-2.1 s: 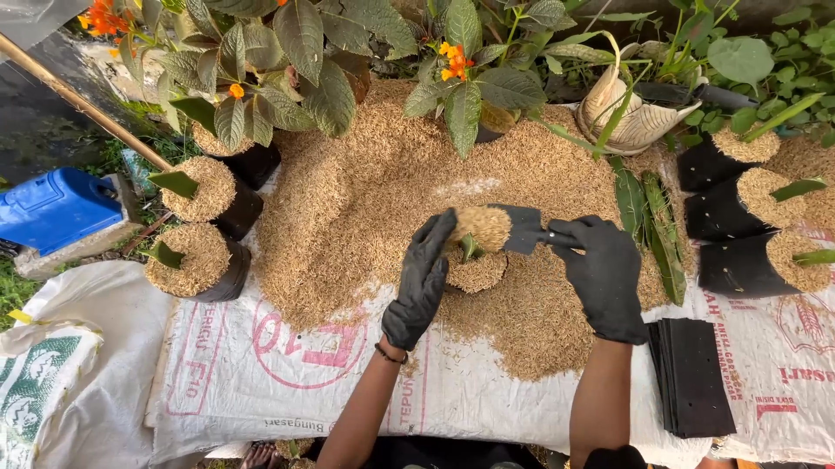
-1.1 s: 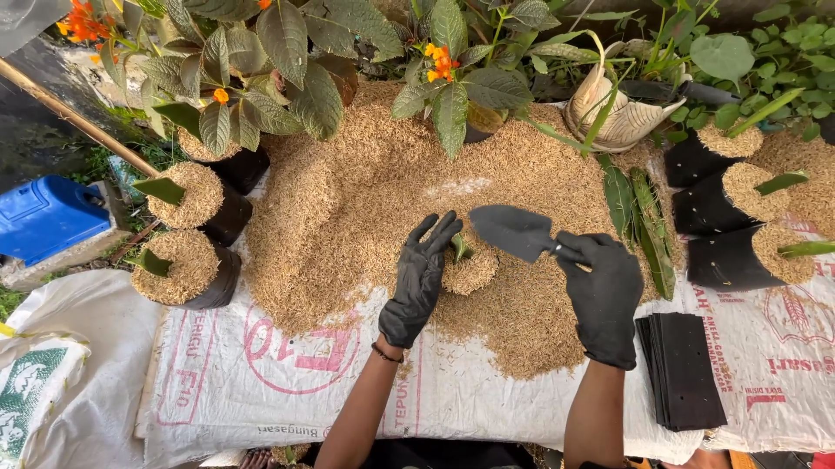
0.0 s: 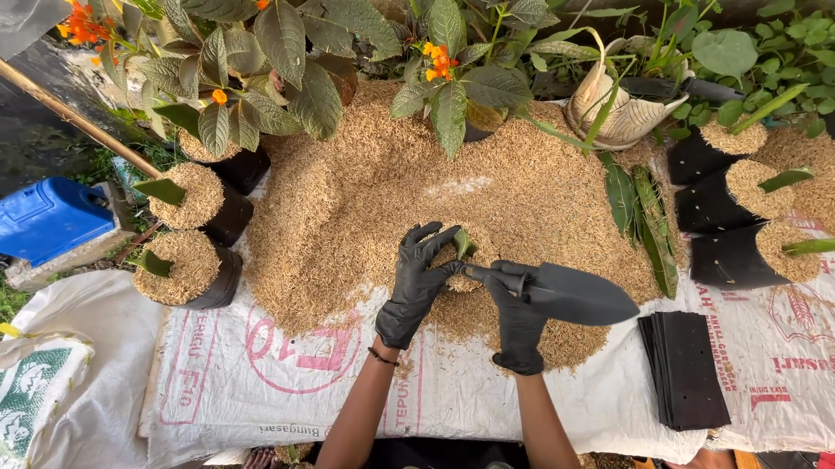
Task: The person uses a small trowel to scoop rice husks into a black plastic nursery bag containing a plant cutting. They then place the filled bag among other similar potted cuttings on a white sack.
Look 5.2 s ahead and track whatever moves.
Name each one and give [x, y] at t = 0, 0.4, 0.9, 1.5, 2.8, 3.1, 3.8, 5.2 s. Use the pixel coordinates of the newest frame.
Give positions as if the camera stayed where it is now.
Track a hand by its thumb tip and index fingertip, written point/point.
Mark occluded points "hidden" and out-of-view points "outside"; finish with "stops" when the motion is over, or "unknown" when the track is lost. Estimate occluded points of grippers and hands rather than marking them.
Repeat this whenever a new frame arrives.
small black garden trowel: [553, 289] [545, 294] [555, 259] [565, 255] [537, 311] [546, 315] [504, 269] [491, 304]
left hand: [463, 260]/[453, 228] [465, 263]/[455, 227] [462, 263]/[460, 231] [470, 230]/[480, 214] [460, 217]/[476, 217] [460, 221]/[477, 220] [486, 235]/[487, 228] [465, 224]/[481, 220]
right hand: [484, 279]/[503, 269] [486, 278]/[482, 270] [500, 251]/[502, 238] [499, 230]/[507, 233] [496, 281]/[504, 271] [494, 282]/[494, 293] [496, 299]/[522, 277] [487, 335]/[476, 295]

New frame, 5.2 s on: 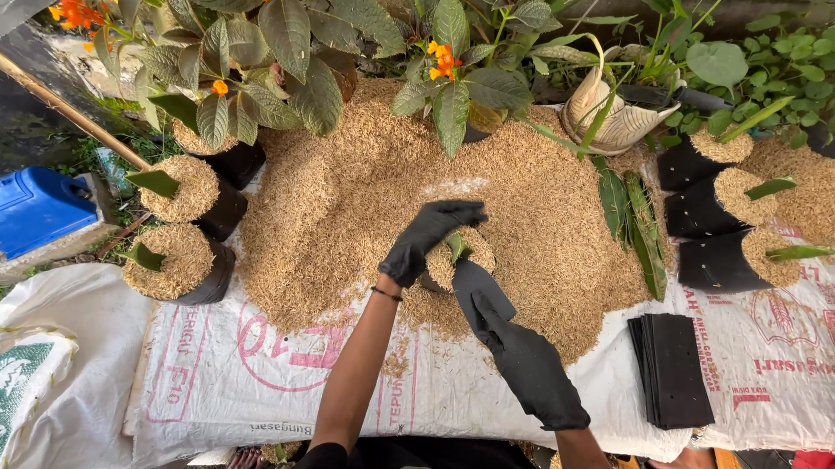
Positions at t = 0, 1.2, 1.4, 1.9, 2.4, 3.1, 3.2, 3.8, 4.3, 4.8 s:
small black garden trowel: [488, 304] [523, 248] [515, 233] [445, 195] [425, 200] [515, 248] [527, 260] [489, 310] [526, 265] [530, 280]
left hand: [465, 224]/[480, 220] [434, 251]/[437, 225] [453, 299]/[414, 238] [463, 300]/[420, 243] [462, 301]/[419, 243] [450, 294]/[439, 260] [439, 289]/[441, 261] [431, 326]/[445, 290] [420, 270]/[432, 236] [423, 266]/[443, 245]
right hand: [484, 334]/[473, 295] [517, 284]/[521, 237] [521, 257]/[529, 201] [449, 201]/[447, 194] [441, 212]/[435, 199] [535, 268]/[535, 247] [543, 283]/[547, 265] [520, 332]/[514, 312] [551, 284]/[546, 268] [548, 296]/[547, 277]

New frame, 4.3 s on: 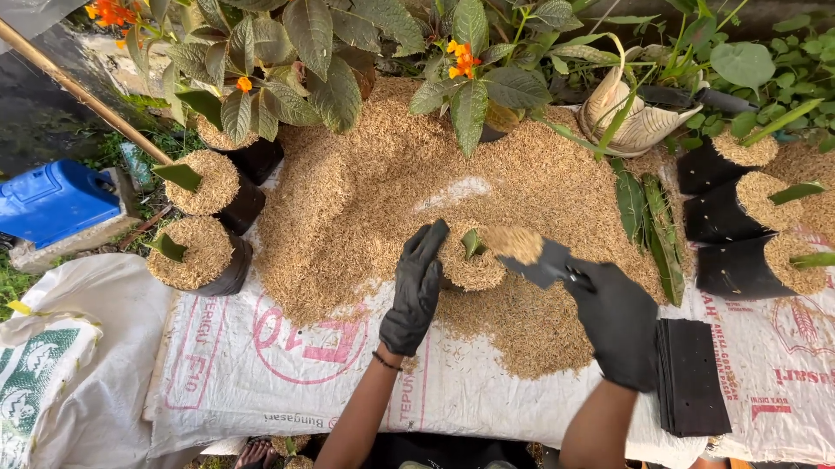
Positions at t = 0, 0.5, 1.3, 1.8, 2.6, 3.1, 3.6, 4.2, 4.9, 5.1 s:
small black garden trowel: [541, 261] [546, 276] [564, 206] [563, 228] [525, 248] [516, 252] [519, 275] [501, 304] [479, 304] [512, 316]
left hand: [435, 263]/[448, 230] [439, 259]/[459, 240] [479, 261]/[472, 227] [474, 243]/[468, 216] [473, 209]/[484, 198] [497, 226]/[495, 214] [481, 234]/[501, 215] [479, 228]/[498, 219] [458, 244]/[463, 224] [457, 240]/[465, 228]
right hand: [567, 280]/[562, 264] [564, 293]/[563, 274] [555, 239]/[551, 221] [510, 231]/[523, 215] [524, 279]/[532, 272] [509, 280]/[513, 255] [514, 306]/[510, 268] [502, 337]/[491, 296] [482, 338]/[473, 300] [511, 344]/[503, 309]

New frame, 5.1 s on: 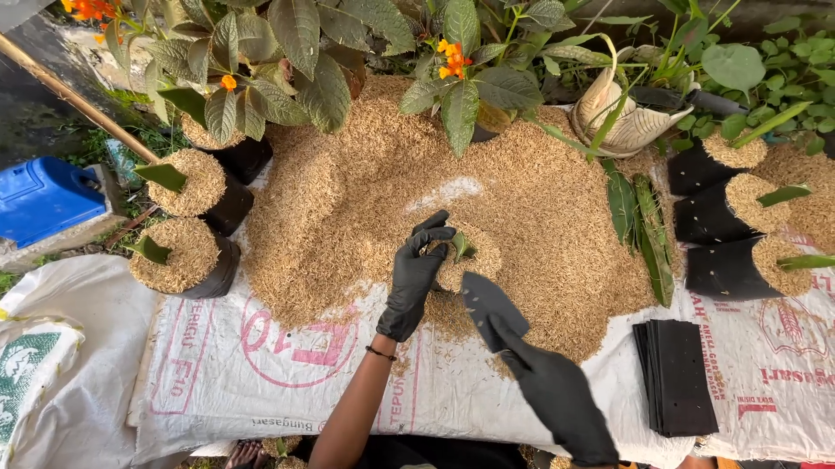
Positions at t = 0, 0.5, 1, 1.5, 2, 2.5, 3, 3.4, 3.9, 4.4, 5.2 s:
small black garden trowel: [500, 323] [508, 289] [505, 258] [507, 289] [488, 307] [504, 315] [515, 274] [510, 261] [536, 222] [553, 243] [533, 246]
left hand: [445, 246]/[452, 234] [442, 251]/[451, 243] [440, 234]/[444, 220] [440, 236]/[460, 224] [443, 237]/[458, 223] [450, 256]/[454, 230] [450, 259]/[449, 236] [443, 245]/[458, 224] [458, 232]/[469, 201] [449, 234]/[465, 232] [459, 220]/[472, 204]
right hand: [499, 352]/[491, 315] [509, 318]/[503, 287] [510, 284]/[504, 263] [504, 324]/[501, 287] [488, 342]/[482, 303] [502, 345]/[497, 313] [512, 306]/[507, 277] [510, 286]/[507, 260] [515, 254]/[526, 231] [503, 240]/[514, 232] [520, 270]/[533, 264]

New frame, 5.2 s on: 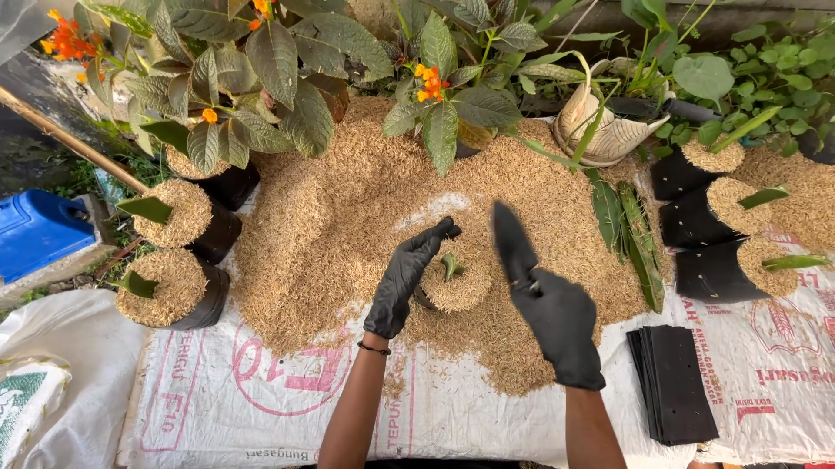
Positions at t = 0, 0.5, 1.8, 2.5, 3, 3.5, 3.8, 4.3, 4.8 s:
small black garden trowel: [519, 258] [491, 271] [481, 321] [496, 308] [494, 280] [492, 259] [468, 234] [462, 238] [490, 270]
left hand: [443, 236]/[455, 219] [468, 246]/[468, 234] [450, 280]/[447, 240] [446, 261]/[448, 246] [447, 261]/[448, 248] [439, 268]/[438, 247] [418, 259]/[419, 239] [439, 239]/[428, 230] [472, 243]/[468, 234]
right hand: [508, 282]/[521, 276] [494, 304]/[511, 270] [483, 360]/[476, 320] [499, 341]/[490, 302] [500, 310]/[490, 277] [497, 292]/[507, 234] [490, 255]/[475, 207] [480, 255]/[466, 210] [494, 301]/[489, 273]

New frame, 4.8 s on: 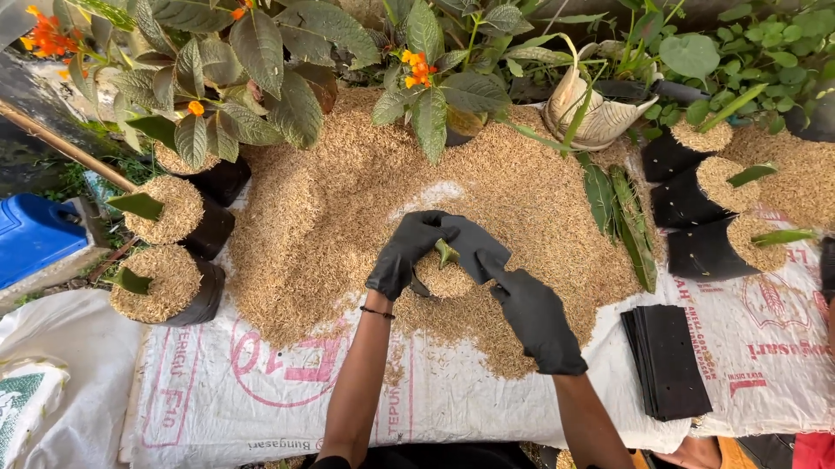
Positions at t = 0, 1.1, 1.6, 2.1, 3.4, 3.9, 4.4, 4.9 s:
small black garden trowel: [484, 258] [476, 313] [499, 304] [497, 275] [478, 238] stops
black nursery bag with rice husks and a cutting: [445, 268] [445, 268] [445, 268] [445, 268] [399, 290] [233, 390] [172, 398] [121, 372]
left hand: [466, 232]/[461, 223] [459, 233]/[468, 228] [436, 255]/[433, 228] [439, 254]/[437, 241] [407, 329]/[354, 276] [282, 374]/[190, 417] [215, 366]/[127, 434] [185, 369]/[91, 447]
right hand: [489, 288]/[484, 261] [486, 362]/[470, 315] [505, 353]/[491, 308] [509, 317]/[499, 276] [403, 318]/[416, 267] [264, 384]/[228, 341] [347, 320]/[332, 275] [476, 268]/[485, 250]

